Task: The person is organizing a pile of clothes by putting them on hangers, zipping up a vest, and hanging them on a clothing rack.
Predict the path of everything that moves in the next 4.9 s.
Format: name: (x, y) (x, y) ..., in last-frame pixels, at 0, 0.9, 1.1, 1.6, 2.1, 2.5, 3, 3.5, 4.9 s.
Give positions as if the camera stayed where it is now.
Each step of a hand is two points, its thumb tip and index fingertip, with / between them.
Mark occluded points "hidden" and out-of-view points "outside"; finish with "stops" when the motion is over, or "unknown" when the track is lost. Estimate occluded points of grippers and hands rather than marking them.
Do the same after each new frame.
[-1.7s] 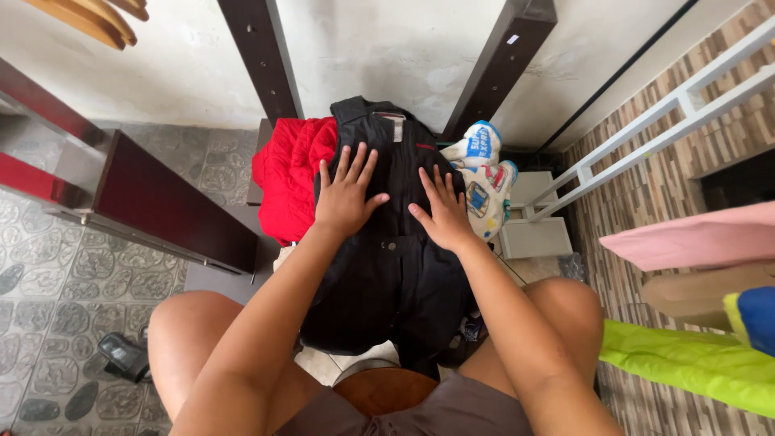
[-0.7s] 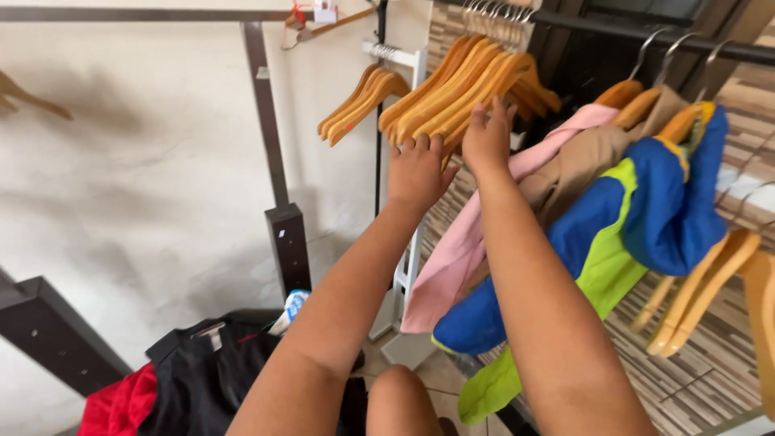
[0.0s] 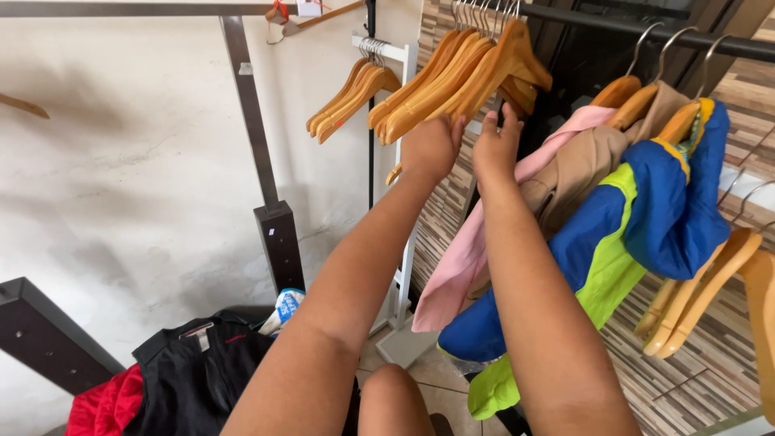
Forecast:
black sleeveless zip-up overalls: (200, 385) (200, 385) (200, 385) (229, 435) (225, 435) (218, 429) (222, 433) (224, 435) outside
wooden hanger: (509, 55) (242, 188) (254, 262) (281, 284) (273, 302) (217, 328) (159, 350) (109, 359) (191, 336)
left hand: (465, 120)/(450, 137) (132, 298)/(136, 327) (147, 374)/(147, 384) (167, 397)/(133, 394) (157, 386)/(156, 379) (151, 399)/(159, 372) (95, 412)/(92, 394) (55, 426)/(46, 409) outside
right hand: (494, 113)/(507, 104) (298, 211)/(319, 175) (292, 278)/(299, 271) (304, 311)/(308, 302) (299, 321)/(303, 316) (244, 350)/(247, 337) (258, 347)/(260, 334) (299, 330)/(296, 326) outside/(224, 415)

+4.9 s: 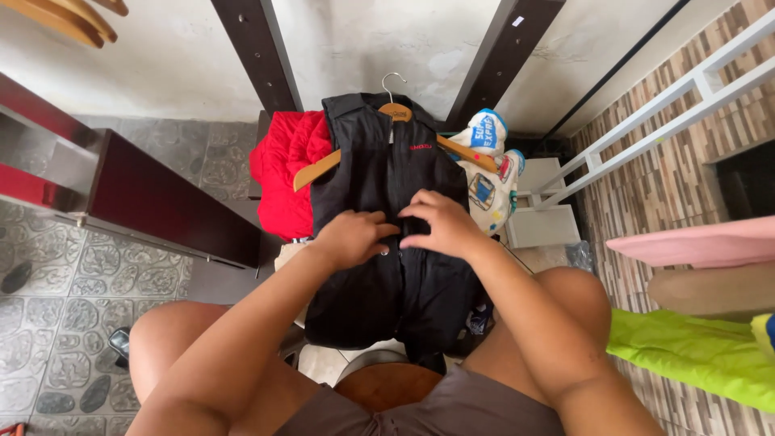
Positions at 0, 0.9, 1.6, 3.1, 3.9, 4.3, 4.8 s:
black sleeveless zip-up overalls: (390, 236) (393, 228) (394, 221) (395, 224) (397, 223) (395, 225) (402, 228)
left hand: (389, 249)/(393, 232) (379, 228)/(382, 212) (401, 303)/(376, 298) (411, 256)/(397, 267) (405, 231)/(400, 229) (403, 227)/(402, 227) (403, 244)/(389, 249)
right hand: (402, 246)/(404, 218) (397, 283)/(409, 271) (405, 288)/(410, 283) (406, 231)/(414, 229) (416, 233)/(404, 200) (412, 246)/(405, 225) (412, 242)/(414, 240)

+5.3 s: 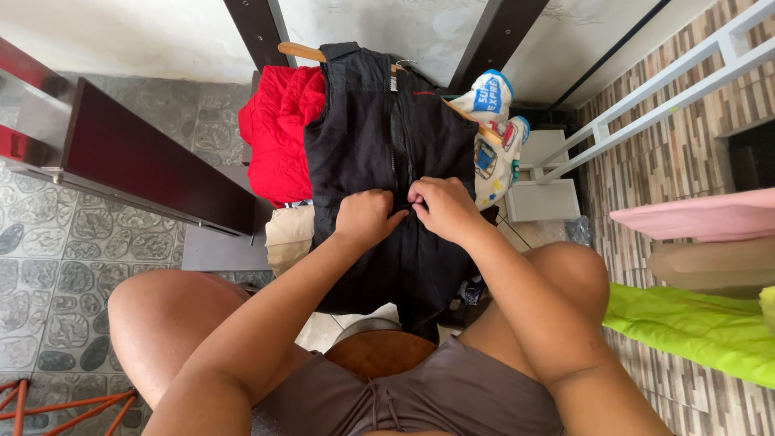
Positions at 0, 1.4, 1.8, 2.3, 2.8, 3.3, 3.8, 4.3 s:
left hand: (401, 214)/(384, 214) (411, 187)/(393, 197) (410, 194)/(390, 207) (407, 181)/(392, 194) (399, 180)/(384, 193) (405, 180)/(384, 193) (381, 149)/(407, 137) (379, 140)/(386, 130)
right hand: (419, 207)/(415, 204) (412, 137)/(422, 145) (395, 146)/(392, 127) (408, 150)/(414, 151) (412, 158)/(415, 157) (409, 142)/(409, 138) (407, 153)/(409, 151) (411, 170)/(413, 167)

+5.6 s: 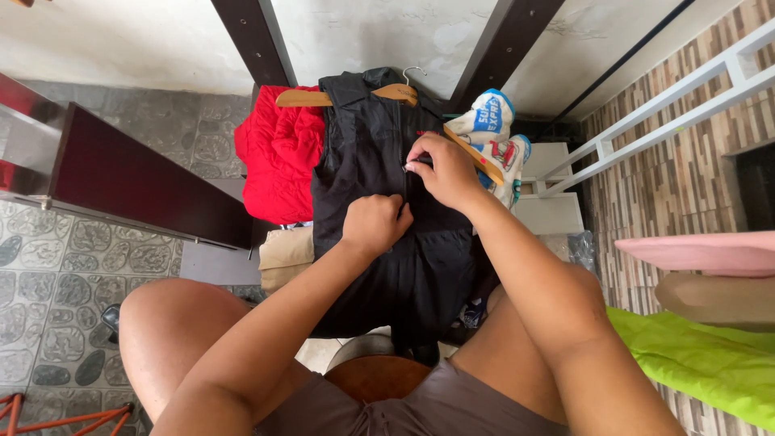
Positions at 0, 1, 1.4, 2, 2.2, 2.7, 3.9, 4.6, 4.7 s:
left hand: (407, 204)/(393, 217) (393, 152)/(399, 158) (375, 147)/(380, 153) (392, 185)/(379, 183) (401, 178)/(376, 183) (404, 232)/(382, 223) (412, 185)/(392, 205) (400, 167)/(384, 184) (399, 170)/(383, 188)
right hand: (409, 168)/(412, 163) (407, 175)/(411, 181) (396, 209)/(399, 214) (397, 205)/(401, 195) (400, 208)/(407, 195) (408, 208)/(410, 192) (414, 150)/(416, 147) (412, 206)/(407, 159) (413, 210)/(409, 160)

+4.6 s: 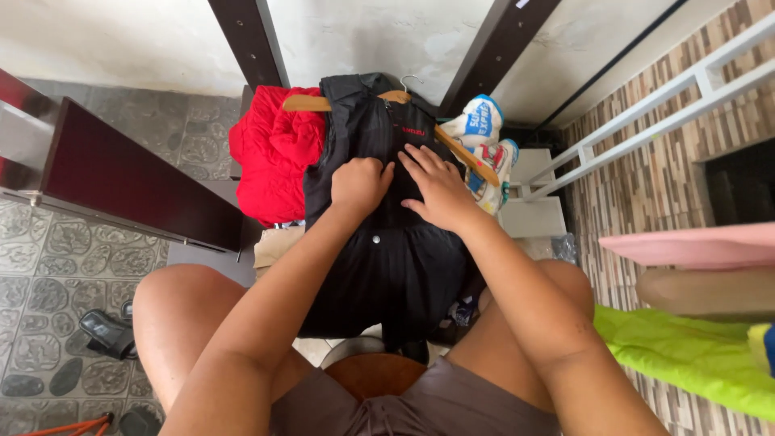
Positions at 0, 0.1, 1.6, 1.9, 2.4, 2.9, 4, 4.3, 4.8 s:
left hand: (392, 166)/(376, 183) (391, 169)/(376, 186) (373, 248)/(373, 245) (374, 254)/(372, 253) (372, 252)/(372, 248) (377, 254)/(377, 254) (382, 253)/(376, 248) (380, 251)/(374, 246) (344, 189)/(308, 175)
right hand: (405, 204)/(400, 158) (406, 208)/(402, 159) (397, 258)/(391, 255) (404, 255)/(400, 250) (390, 260)/(385, 251) (392, 257)/(386, 253) (390, 250)/(386, 249) (389, 247)/(385, 247) (440, 186)/(469, 166)

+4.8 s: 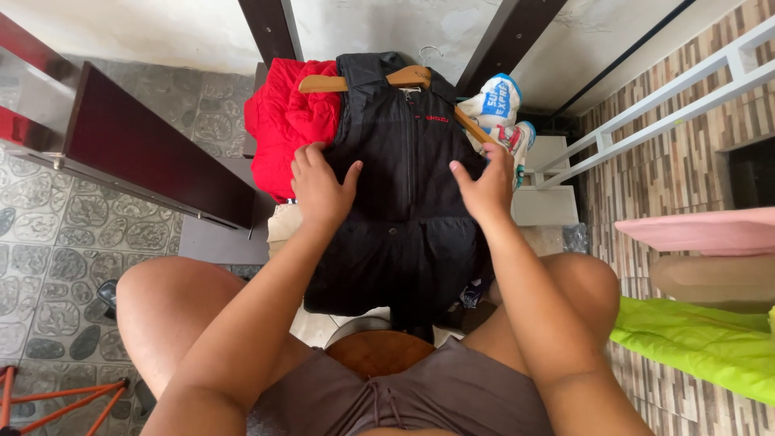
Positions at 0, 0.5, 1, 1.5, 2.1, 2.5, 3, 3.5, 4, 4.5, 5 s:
black sleeveless zip-up overalls: (397, 203) (381, 217) (385, 223) (380, 238) (380, 240) (395, 245) (498, 210) (640, 132) (572, 186) (566, 199) (648, 181)
wooden hanger: (409, 78) (416, 101) (405, 98) (390, 119) (409, 116) (439, 113) outside outside outside outside outside
left hand: (358, 166)/(323, 150) (317, 179)/(311, 172) (347, 169)/(340, 168) (315, 176)/(310, 162) (336, 176)/(331, 167) (378, 163)/(366, 166) (581, 13)/(520, 16) outside outside outside outside
right hand: (455, 166)/(486, 147) (471, 183)/(498, 152) (458, 162)/(459, 145) (460, 164)/(455, 154) (443, 150)/(455, 132) (473, 147)/(484, 129) (723, 10)/outside unknown

